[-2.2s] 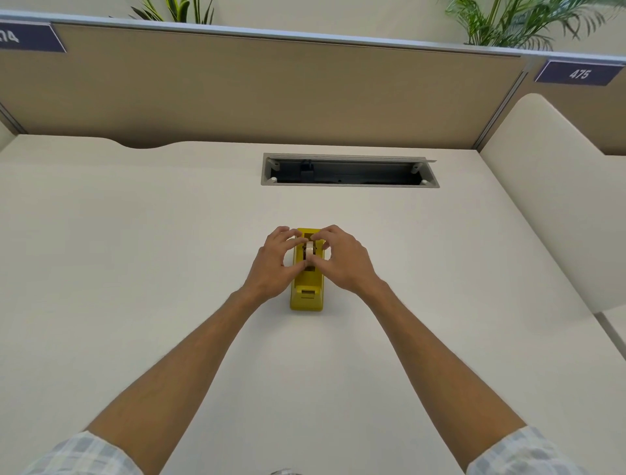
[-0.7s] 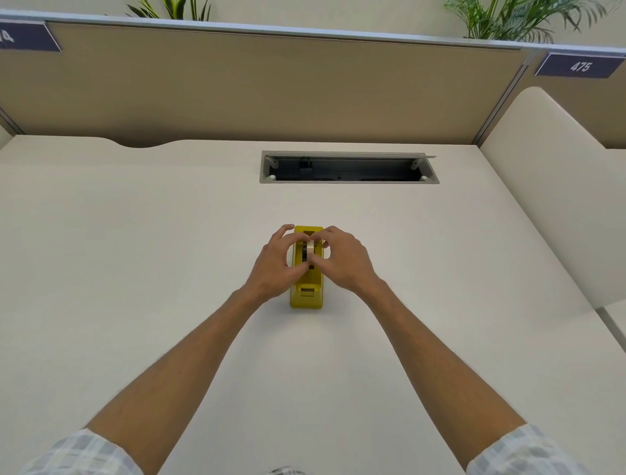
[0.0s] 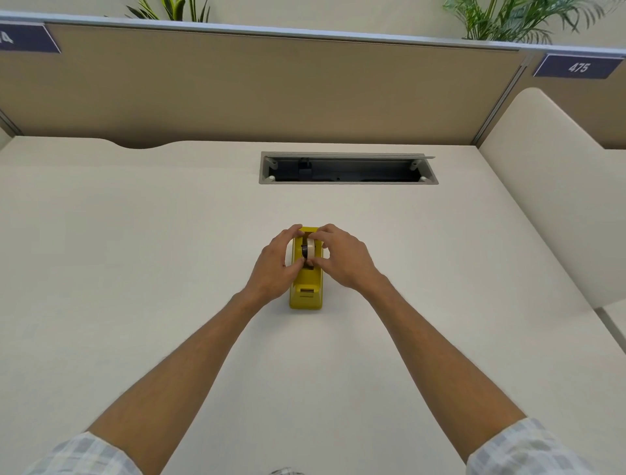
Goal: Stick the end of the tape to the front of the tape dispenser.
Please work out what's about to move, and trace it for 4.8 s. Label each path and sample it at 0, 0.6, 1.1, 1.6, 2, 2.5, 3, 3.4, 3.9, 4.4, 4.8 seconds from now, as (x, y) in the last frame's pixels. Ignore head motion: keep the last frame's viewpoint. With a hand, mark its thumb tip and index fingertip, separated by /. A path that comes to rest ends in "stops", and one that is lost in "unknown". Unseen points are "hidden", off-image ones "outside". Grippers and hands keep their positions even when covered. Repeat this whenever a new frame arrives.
left hand: (304, 256)/(300, 225) (300, 258)/(298, 228) (303, 261)/(298, 229) (303, 259)/(304, 236) (304, 256)/(312, 239) (317, 260)/(305, 233) (313, 256)/(317, 227) (309, 253)/(310, 228) stops
right hand: (307, 257)/(308, 237) (308, 258)/(309, 236) (306, 254)/(307, 230) (300, 257)/(312, 238) (311, 254)/(306, 236) (313, 251)/(314, 246) (307, 244)/(315, 248) (309, 241)/(315, 250) (304, 241)/(313, 254) (305, 244)/(317, 251) (307, 244)/(317, 248)

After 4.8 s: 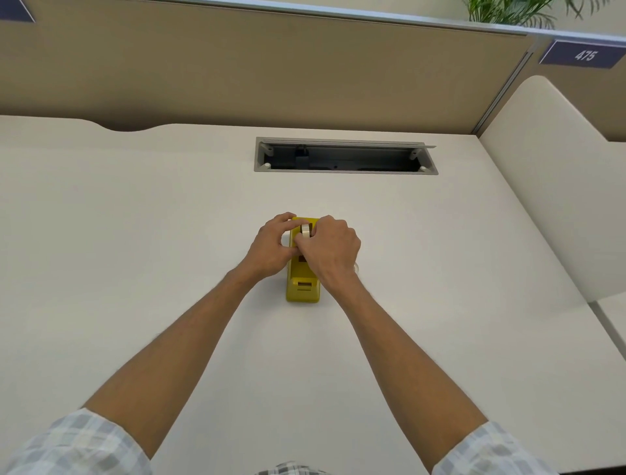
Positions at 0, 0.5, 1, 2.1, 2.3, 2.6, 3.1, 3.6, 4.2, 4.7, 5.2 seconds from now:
left hand: (303, 246)/(307, 222) (301, 247)/(308, 225) (301, 252)/(305, 224) (305, 263)/(298, 219) (305, 262)/(297, 218) (305, 264)/(299, 221) (309, 254)/(309, 228) (309, 248)/(308, 228) (311, 253)/(309, 229) stops
right hand: (305, 236)/(315, 241) (303, 236)/(314, 240) (302, 241)/(311, 238) (301, 248)/(305, 225) (299, 253)/(303, 230) (300, 257)/(303, 232) (306, 244)/(310, 235) (309, 242)/(313, 237) (308, 240)/(312, 237) (310, 238)/(312, 233) (311, 234)/(310, 235)

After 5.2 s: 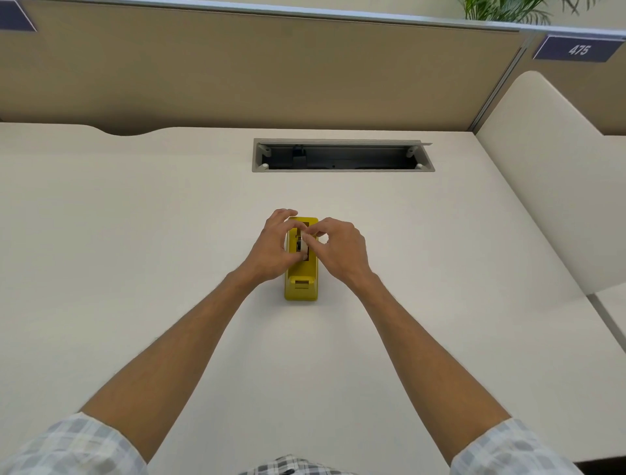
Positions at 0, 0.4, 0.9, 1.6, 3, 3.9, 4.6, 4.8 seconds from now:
left hand: (309, 253)/(307, 228) (308, 253)/(306, 228) (309, 251)/(308, 229) (294, 253)/(302, 226) (294, 251)/(305, 225) (295, 250)/(299, 221) (296, 251)/(296, 222) (297, 246)/(293, 226)
right hand: (307, 231)/(307, 232) (308, 232)/(304, 233) (309, 231)/(310, 232) (310, 238)/(309, 240) (310, 254)/(310, 258) (308, 269)/(309, 270) (310, 280)/(309, 280) (310, 281)/(310, 282)

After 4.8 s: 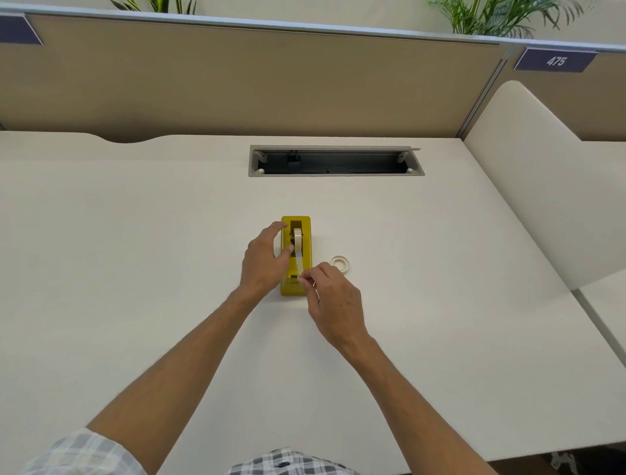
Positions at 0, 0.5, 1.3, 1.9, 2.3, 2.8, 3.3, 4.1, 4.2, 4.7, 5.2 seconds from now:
left hand: (292, 245)/(288, 226) (301, 256)/(299, 265) (300, 255)/(302, 258) (288, 257)/(291, 257) (286, 268)/(292, 268) (288, 273)/(292, 270) (287, 274)/(292, 269) (289, 276)/(292, 268) (292, 281)/(292, 268) (294, 282)/(291, 269) (296, 285)/(290, 269)
right hand: (304, 276)/(304, 278) (305, 278)/(304, 278) (305, 276)/(305, 276) (304, 278)/(304, 278) (304, 284)/(304, 282) (305, 281)/(306, 280) (302, 284)/(301, 282) (301, 292)/(301, 284) (300, 291)/(302, 284) (307, 298)/(312, 292) (302, 281)/(309, 272)

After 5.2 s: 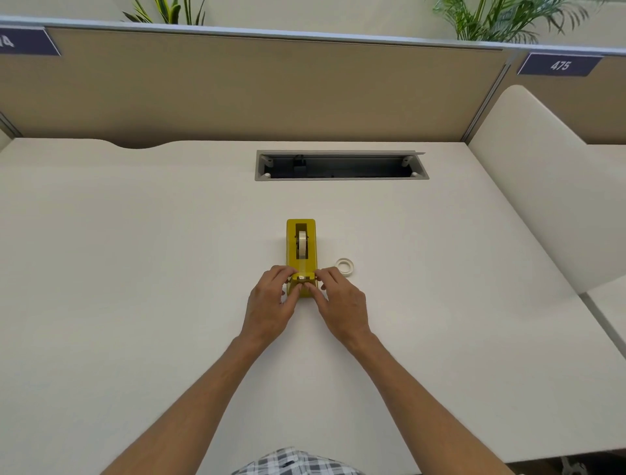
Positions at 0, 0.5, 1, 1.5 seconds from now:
left hand: (301, 287)/(296, 271) (299, 288)/(296, 270) (288, 289)/(292, 271) (286, 290)/(288, 268)

